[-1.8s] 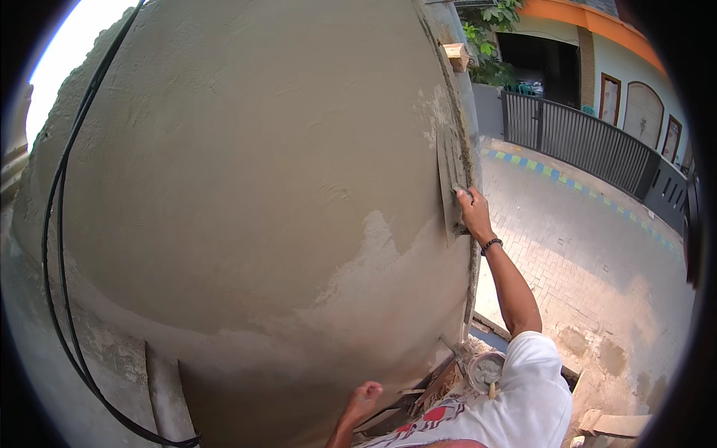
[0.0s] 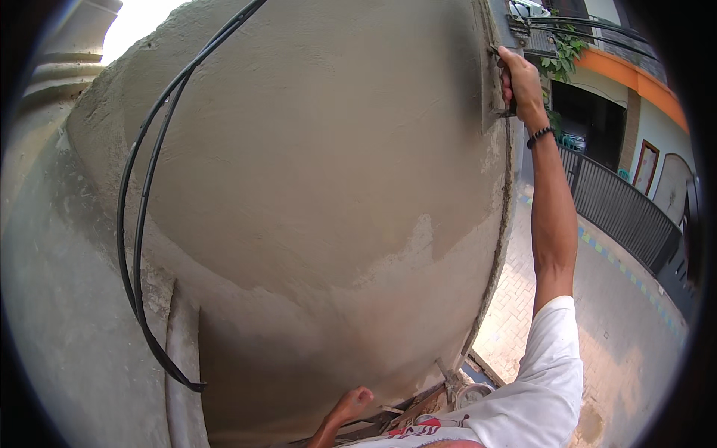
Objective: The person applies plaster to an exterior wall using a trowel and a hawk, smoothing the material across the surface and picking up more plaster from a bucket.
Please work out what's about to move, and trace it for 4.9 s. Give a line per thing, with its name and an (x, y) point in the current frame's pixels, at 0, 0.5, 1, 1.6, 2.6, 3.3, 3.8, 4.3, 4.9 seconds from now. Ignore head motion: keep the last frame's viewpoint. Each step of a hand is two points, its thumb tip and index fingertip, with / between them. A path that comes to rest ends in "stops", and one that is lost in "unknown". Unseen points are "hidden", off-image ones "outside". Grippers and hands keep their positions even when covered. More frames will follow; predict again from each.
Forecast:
rectangular plastering trowel: (491, 69) (356, 244) (427, 116) (338, 254) (489, 179) (499, 147) (423, 233) (453, 131) (419, 218)
left hand: (371, 396)/(370, 394) (373, 396)/(372, 393) (367, 407)/(364, 406) (361, 396)/(359, 394) (374, 393)/(371, 391) (371, 401)/(367, 398) (373, 396)/(370, 393) (368, 410)/(365, 409) (366, 412)/(362, 409)
right hand: (502, 49)/(500, 66) (381, 254)/(403, 249) (445, 119)/(447, 137) (356, 262)/(379, 253) (497, 184)/(501, 188) (510, 156)/(505, 162) (440, 248)/(439, 242) (471, 141)/(476, 141) (426, 243)/(432, 243)

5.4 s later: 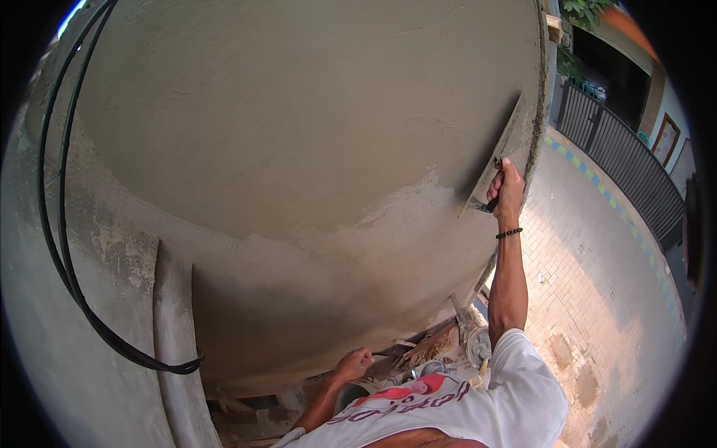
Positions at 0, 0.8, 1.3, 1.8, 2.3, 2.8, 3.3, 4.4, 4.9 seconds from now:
rectangular plastering trowel: (497, 155) (525, 16) (373, 230) outside (403, 112) outside (371, 172) outside (426, 179)
left hand: (374, 361)/(370, 358) (374, 350)/(371, 347) (383, 338)/(381, 334) (375, 346)/(372, 343) (374, 337)/(370, 335) (369, 349)/(365, 347) (380, 339)/(377, 337) (374, 353)/(371, 351) (373, 352)/(370, 350)
right hand: (508, 162)/(499, 175) (536, 19)/(530, 33) (399, 239)/(414, 228) outside (435, 104)/(454, 90) outside (404, 172)/(423, 160) outside (447, 185)/(465, 179)

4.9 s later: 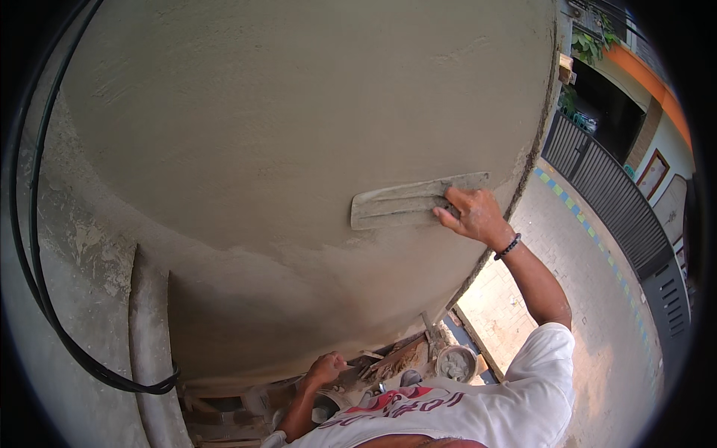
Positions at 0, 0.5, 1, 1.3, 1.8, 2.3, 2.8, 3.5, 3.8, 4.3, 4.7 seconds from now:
rectangular plastering trowel: (418, 202) (489, 155) (379, 123) (526, 40) (512, 154) (552, 73) (456, 77) (517, 132) (479, 240) (410, 178) (352, 321)
left hand: (344, 364)/(341, 361) (342, 365)/(339, 362) (343, 359)/(341, 356) (351, 351)/(348, 348) (354, 352)/(350, 350) (354, 349)/(349, 345) (350, 358)/(346, 356) (344, 367)/(339, 364) (349, 366)/(344, 363) (335, 383)/(332, 380) (357, 374)/(353, 369)
right hand: (438, 210)/(457, 206) (498, 173)/(496, 176) (422, 150)/(441, 150) (541, 51)/(542, 65) (521, 159)/(519, 172) (566, 69)/(560, 83) (488, 102)/(501, 99) (522, 151)/(523, 157) (483, 244)/(477, 254) (420, 203)/(433, 208) (364, 333)/(375, 321)

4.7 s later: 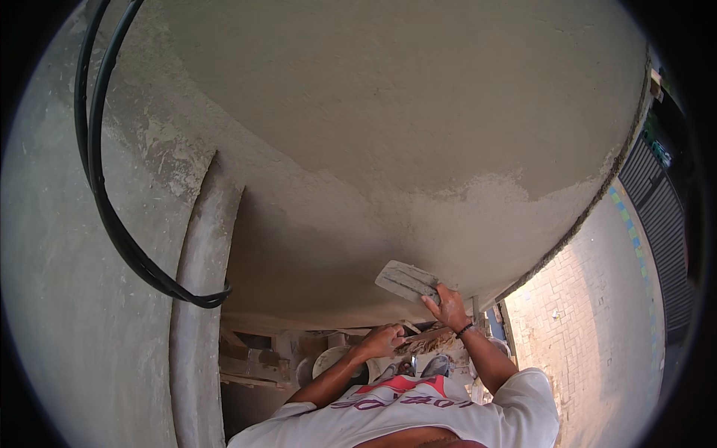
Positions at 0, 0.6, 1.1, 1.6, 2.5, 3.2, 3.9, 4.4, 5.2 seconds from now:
rectangular plastering trowel: (414, 286) (482, 300) (463, 325) (456, 331) (467, 342) (467, 346) (472, 353) (482, 352) (479, 337)
left hand: (404, 341)/(400, 335) (453, 328)/(452, 324) (465, 333)/(455, 331) (460, 330)/(455, 323) (464, 334)/(465, 338) (467, 335)/(461, 339) (470, 345)/(472, 352) (480, 353)/(483, 353) (483, 347)/(488, 348)
right hand: (423, 300)/(436, 290) (471, 321)/(477, 318) (498, 354)/(501, 347) (474, 383)/(483, 387) (486, 380)/(492, 381) (480, 379)/(481, 380) (475, 387)/(482, 384) (479, 377)/(491, 372) (477, 389)/(480, 388)

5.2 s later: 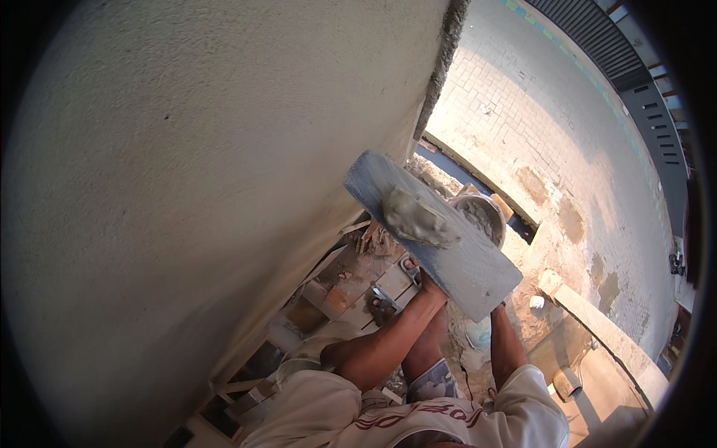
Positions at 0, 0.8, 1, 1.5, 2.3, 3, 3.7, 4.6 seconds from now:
rectangular plastering trowel: (432, 234) (138, 314) (60, 326) hidden hidden hidden hidden hidden
left hand: (451, 248)/(460, 238) (117, 386)/(80, 311) unknown
right hand: (482, 278)/(483, 271) (385, 304)/(343, 254) (174, 317)/(109, 222) unknown

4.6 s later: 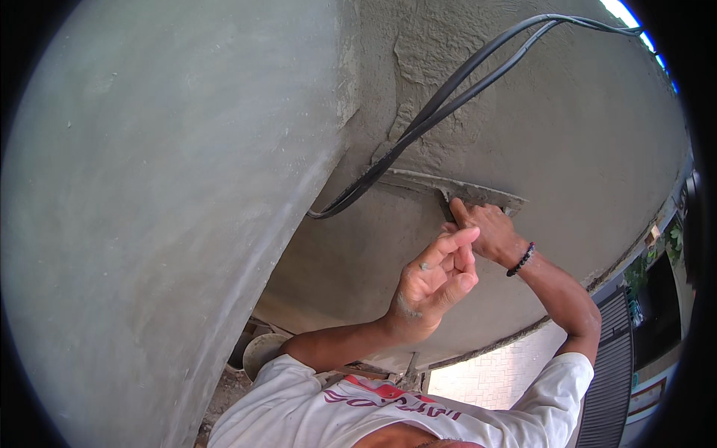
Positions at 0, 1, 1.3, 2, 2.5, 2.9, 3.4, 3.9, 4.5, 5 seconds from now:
rectangular plastering trowel: (443, 193) outside (597, 80) outside (389, 136) (447, 52) outside (576, 119) (393, 25) (375, 198)
pair of black cables: (446, 101) (468, 80) (470, 79) (491, 112) (473, 103) (484, 94) (462, 90) (479, 93) (471, 112) (466, 104)
left hand: (470, 283)/(473, 228) (469, 190)/(447, 107) (442, 152)/(447, 90) (485, 174)/(492, 99) (469, 175)/(460, 95) (466, 161)/(478, 91) (422, 170)/(446, 87) (452, 174)/(464, 90) (446, 191)/(458, 89) (460, 189)/(455, 100)
right hand: (450, 227)/(464, 214) outside/(519, 12) (601, 81)/(593, 98) outside (385, 170)/(387, 184) (400, 77)/(406, 99) outside (584, 119)/(572, 133) (368, 36)/(374, 57) (361, 199)/(364, 212)

